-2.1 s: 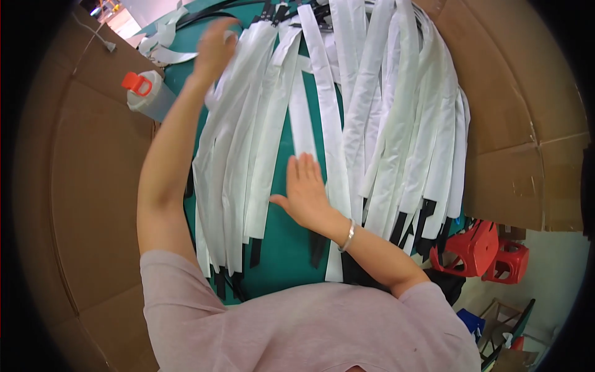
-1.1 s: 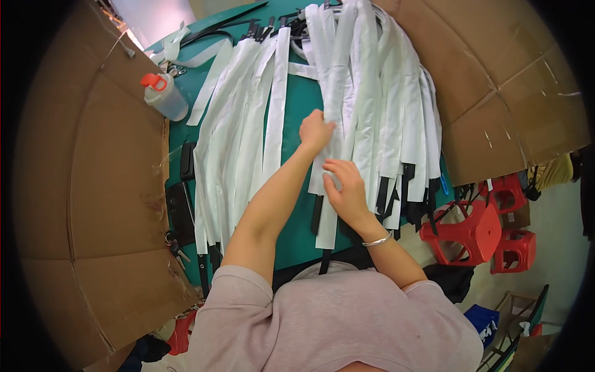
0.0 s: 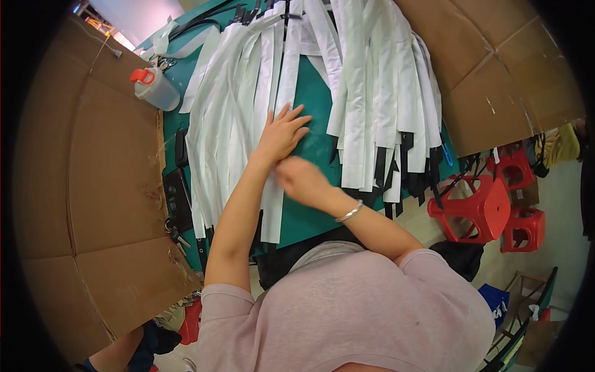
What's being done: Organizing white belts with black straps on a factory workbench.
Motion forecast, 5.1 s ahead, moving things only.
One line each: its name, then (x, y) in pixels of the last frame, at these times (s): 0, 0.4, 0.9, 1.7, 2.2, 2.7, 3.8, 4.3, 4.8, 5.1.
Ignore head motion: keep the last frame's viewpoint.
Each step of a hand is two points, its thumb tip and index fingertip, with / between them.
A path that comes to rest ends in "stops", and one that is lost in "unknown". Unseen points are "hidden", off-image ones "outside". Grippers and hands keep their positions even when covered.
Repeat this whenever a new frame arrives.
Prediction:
white-sleeved black belt: (355, 93) (349, 81) (240, 91) (236, 107) hidden hidden hidden hidden hidden hidden
white-sleeved black belt: hidden hidden (348, 89) (243, 110) (243, 110) (243, 110) hidden hidden hidden hidden
white-sleeved black belt: hidden hidden hidden (301, 99) (260, 119) (261, 124) hidden hidden hidden hidden
white-sleeved black belt: hidden hidden hidden (321, 113) (298, 111) (287, 117) (230, 116) hidden hidden hidden
white-sleeved black belt: hidden hidden hidden (339, 115) (339, 115) (309, 113) hidden hidden hidden hidden
white-sleeved black belt: hidden hidden hidden hidden hidden (360, 103) (272, 78) (233, 88) hidden hidden
white-sleeved black belt: hidden hidden hidden hidden hidden hidden (314, 96) (271, 89) (252, 95) (252, 95)
white-sleeved black belt: hidden hidden hidden hidden hidden hidden (351, 100) (351, 100) (310, 95) (252, 103)
left hand: (298, 131)/(301, 113) (302, 114)/(292, 100) (219, 156)/(226, 157) (296, 128)/(297, 115) (291, 136)/(278, 117) (305, 99)/(304, 74) (265, 96)/(244, 81) (266, 119)/(263, 109) (299, 104)/(294, 99) (257, 102)/(256, 103)
right hand: (282, 175)/(282, 155) (348, 85)/(362, 74) (350, 78)/(344, 74) (278, 168)/(278, 146) (285, 175)/(292, 147) (284, 186)/(289, 157) (276, 152)/(273, 138) (281, 162)/(277, 144) (313, 146)/(307, 123) (329, 115)/(340, 98)

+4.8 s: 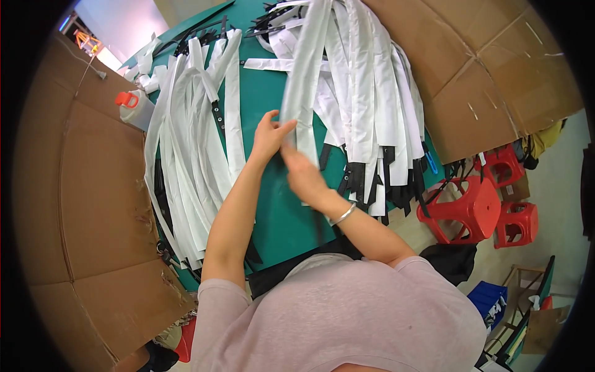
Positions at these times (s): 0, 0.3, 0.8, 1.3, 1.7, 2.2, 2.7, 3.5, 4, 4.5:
white-sleeved black belt: (291, 112) (234, 122) (221, 124) (210, 134) hidden hidden hidden hidden hidden hidden
white-sleeved black belt: (308, 107) (308, 107) (228, 96) (221, 107) hidden hidden hidden hidden hidden hidden
white-sleeved black belt: hidden hidden (347, 90) (259, 107) (211, 115) (210, 114) (210, 114) hidden hidden hidden
white-sleeved black belt: hidden hidden hidden hidden (351, 86) (237, 119) (217, 120) hidden hidden hidden
white-sleeved black belt: hidden hidden hidden hidden hidden (355, 88) (261, 117) (215, 111) hidden hidden
white-sleeved black belt: hidden hidden hidden hidden hidden hidden (346, 85) (319, 76) (223, 119) (222, 124)
white-sleeved black belt: (274, 65) (274, 65) (274, 65) (274, 65) (274, 65) (274, 65) (274, 65) (274, 65) (308, 65) (272, 88)
left hand: (281, 121)/(275, 117) (239, 121)/(239, 122) (240, 138)/(230, 120) (258, 118)/(256, 113) (213, 134)/(194, 127) (221, 151)/(226, 128) (272, 139)/(278, 123) (233, 116)/(218, 107) (238, 153)/(231, 138) (216, 131)/(218, 121)
right hand: (296, 163)/(289, 141) (311, 130)/(321, 113) (321, 120)/(327, 100) (295, 139)/(302, 117) (338, 116)/(342, 99) (338, 115)/(350, 91) (268, 176)/(258, 154) (308, 125)/(306, 105) (331, 71)/(331, 63) (231, 45)/(231, 48)

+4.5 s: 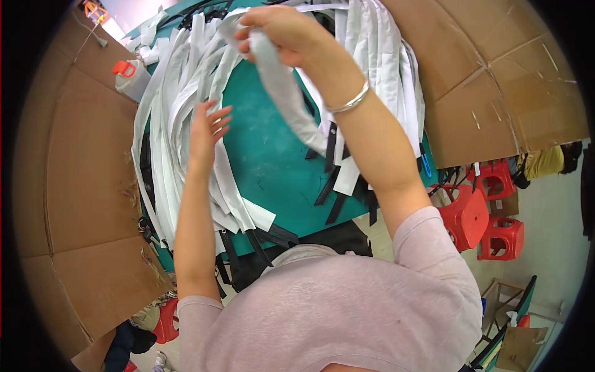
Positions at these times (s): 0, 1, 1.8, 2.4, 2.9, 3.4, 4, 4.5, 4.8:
white-sleeved black belt: (271, 70) (230, 80) (233, 69) hidden hidden hidden hidden hidden hidden
white-sleeved black belt: hidden (330, 76) (256, 97) (226, 97) hidden hidden hidden hidden hidden
white-sleeved black belt: hidden (313, 76) (309, 71) (310, 75) (224, 90) (235, 87) hidden hidden hidden
white-sleeved black belt: hidden hidden (328, 65) (328, 65) (330, 69) (253, 93) (240, 94) (240, 94) hidden
white-sleeved black belt: hidden hidden hidden hidden hidden (355, 78) (342, 79) (306, 81) (241, 84)
white-sleeved black belt: hidden hidden hidden hidden hidden (374, 91) (354, 87) (318, 97) (329, 107)
left hand: (209, 109)/(212, 99) (231, 103)/(241, 88) (264, 117)/(273, 95) (238, 113)/(238, 98) (234, 121)/(231, 101) (272, 122)/(275, 105) (317, 92)/(315, 86) (294, 90)/(302, 95) (229, 132)/(228, 132)
right hand: (235, 21)/(235, 25) (325, 112)/(329, 94) (323, 113)/(325, 95) (322, 108)/(322, 104) (331, 97)/(337, 84) (275, 146)/(278, 135) (322, 122)/(342, 106) (303, 129)/(296, 135) (313, 124)/(306, 123)

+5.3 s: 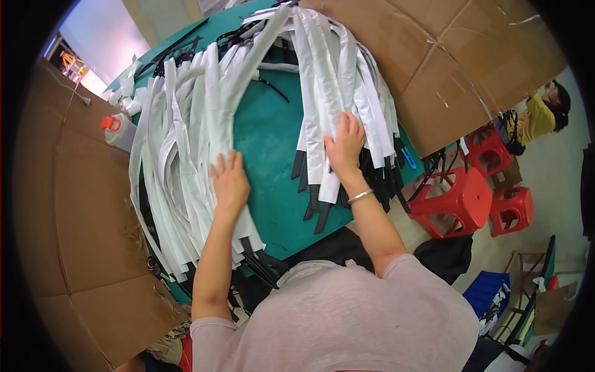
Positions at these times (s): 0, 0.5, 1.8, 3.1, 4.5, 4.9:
white-sleeved black belt: (332, 102) (249, 106) (230, 108) hidden hidden hidden
white-sleeved black belt: hidden (327, 95) (253, 109) (234, 112) hidden hidden
white-sleeved black belt: hidden (345, 84) (345, 83) (294, 80) (232, 104) hidden
left hand: (242, 170)/(240, 152) (244, 145)/(239, 137) (247, 158)/(239, 143) (286, 109)/(288, 107) (250, 119)/(258, 120) (264, 115)/(270, 112)
right hand: (328, 133)/(338, 114) (310, 134)/(322, 116) (331, 129)/(347, 107) (316, 109)/(321, 104) (320, 124)/(320, 116) (322, 105)/(329, 103)

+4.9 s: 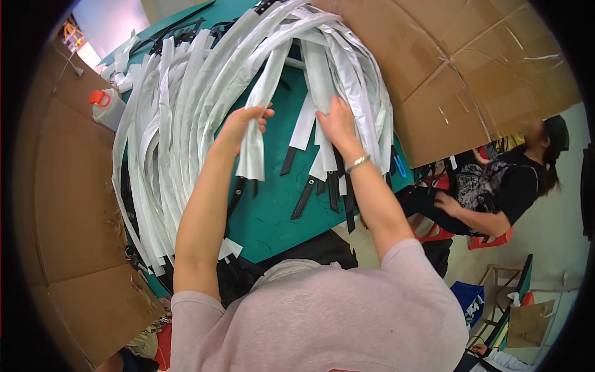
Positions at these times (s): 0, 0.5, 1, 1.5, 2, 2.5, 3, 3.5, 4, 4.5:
bunch of white-sleeved black belts: (263, 88) (268, 89) (264, 87) (259, 89) (264, 96) (266, 94) (268, 92) (249, 91) (257, 76) (222, 39)
left hand: (260, 108)/(266, 106) (276, 103)/(277, 110) (267, 110)/(264, 114) (261, 109)/(256, 115) (268, 109)/(263, 118) (268, 121)/(264, 121) (269, 122)/(268, 122) (239, 116)/(236, 119) (243, 109)/(243, 112) (178, 61)/(182, 70)
right hand: (318, 105)/(326, 104) (308, 122)/(310, 119) (305, 123)/(310, 122) (316, 122)/(328, 111) (319, 118)/(327, 113) (277, 110)/(286, 109) (284, 131)/(293, 131) (313, 109)/(321, 107) (297, 97)/(300, 85) (276, 56)/(287, 57)

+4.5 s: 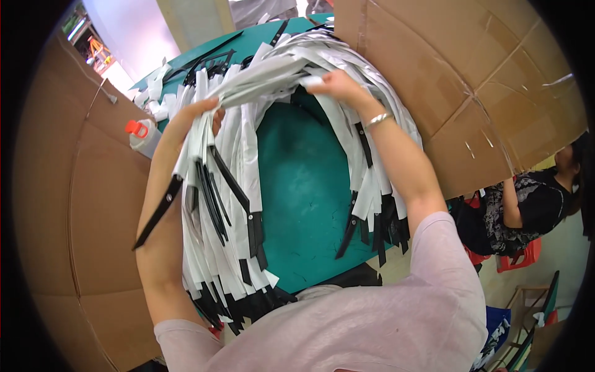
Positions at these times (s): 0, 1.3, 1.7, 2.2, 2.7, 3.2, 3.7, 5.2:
bunch of white-sleeved black belts: (256, 82) (245, 131) (241, 140) (242, 140) (237, 146) stops
white-sleeved black belt: hidden (288, 118) (276, 158) (259, 180) (267, 195) hidden hidden hidden
bunch of white-sleeved black belts: hidden hidden hidden (339, 135) (288, 151) (293, 148) stops
left hand: (214, 103)/(218, 111) (241, 221)/(221, 199) (239, 221)/(223, 197) (258, 175)/(259, 168) (290, 160)/(282, 143) (302, 145)/(304, 150) (308, 145)/(310, 150) (301, 152)/(302, 153)
right hand: (308, 94)/(319, 95) (275, 125)/(293, 115) (268, 170)/(276, 160) (331, 161)/(334, 155) (307, 173)/(312, 164) (331, 168)/(340, 154) (348, 157)/(359, 141) (392, 111)/(395, 100)

